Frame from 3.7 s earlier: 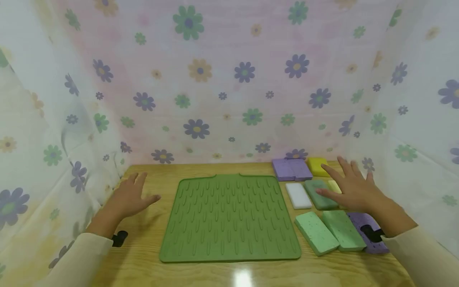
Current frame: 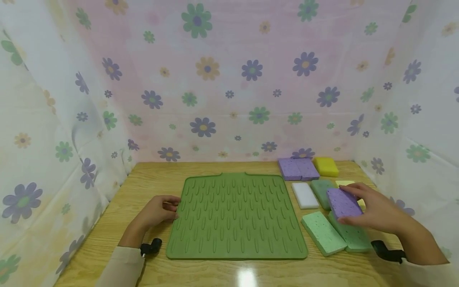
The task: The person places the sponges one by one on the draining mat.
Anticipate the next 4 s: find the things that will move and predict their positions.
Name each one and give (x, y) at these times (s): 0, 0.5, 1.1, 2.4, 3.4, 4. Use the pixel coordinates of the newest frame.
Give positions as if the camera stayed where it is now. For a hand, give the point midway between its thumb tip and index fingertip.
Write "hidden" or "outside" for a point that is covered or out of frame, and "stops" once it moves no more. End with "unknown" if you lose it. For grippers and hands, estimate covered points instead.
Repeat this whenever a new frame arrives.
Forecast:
purple speckled sponge: (344, 205) (330, 199) (308, 192) (258, 190) (229, 187) (213, 187)
right hand: (345, 203) (332, 198) (312, 192) (263, 190) (233, 187) (216, 187)

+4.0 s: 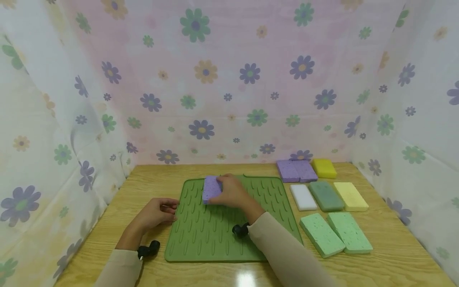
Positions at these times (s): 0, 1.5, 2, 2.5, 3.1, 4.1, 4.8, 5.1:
purple speckled sponge: (212, 189) (191, 190) stops
right hand: (215, 189) (200, 192) (200, 192) (204, 192) (216, 197) (257, 206) (299, 207) (316, 208)

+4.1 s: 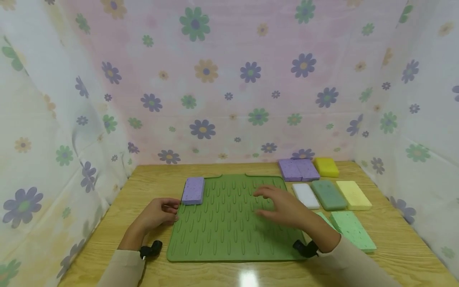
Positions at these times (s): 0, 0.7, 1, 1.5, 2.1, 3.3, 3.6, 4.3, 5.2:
light green speckled sponge: (354, 231) (354, 231) (354, 231) (354, 231) (354, 231) (353, 227) (352, 224) (343, 207) (325, 192)
right hand: (259, 206) (301, 207) (318, 208) (344, 208) (357, 214) (358, 217) (360, 216) (362, 208) (337, 195)

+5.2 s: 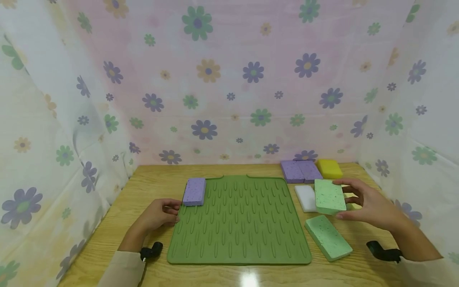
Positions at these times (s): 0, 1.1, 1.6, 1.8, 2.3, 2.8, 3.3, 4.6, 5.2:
light green speckled sponge: (330, 196) (294, 192) (280, 189) (274, 187) (263, 183) (250, 183) (236, 183) (217, 190) (216, 190)
right hand: (341, 198) (303, 192) (290, 190) (284, 188) (272, 184) (258, 184) (244, 184) (224, 190) (224, 191)

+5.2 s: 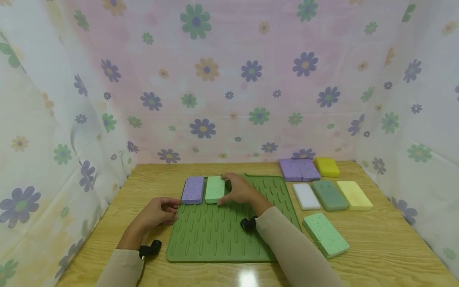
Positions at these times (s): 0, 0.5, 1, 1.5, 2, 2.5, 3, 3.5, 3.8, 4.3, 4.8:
right hand: (222, 190) (223, 191) (223, 189) (226, 190) (232, 193) (240, 198) (260, 206) (283, 213) (291, 216) (312, 218) (323, 219)

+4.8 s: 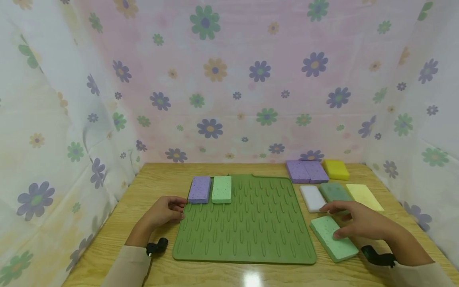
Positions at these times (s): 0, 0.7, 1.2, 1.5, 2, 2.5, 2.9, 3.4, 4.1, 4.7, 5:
light green speckled sponge: (334, 238) (336, 239) (331, 231) (327, 231) (323, 231) (320, 228) (307, 218) (292, 207) (270, 192) (260, 188) (254, 187)
right hand: (332, 223) (334, 225) (330, 216) (331, 220) (330, 223) (328, 221) (318, 213) (300, 203) (277, 191) (266, 186) (261, 185)

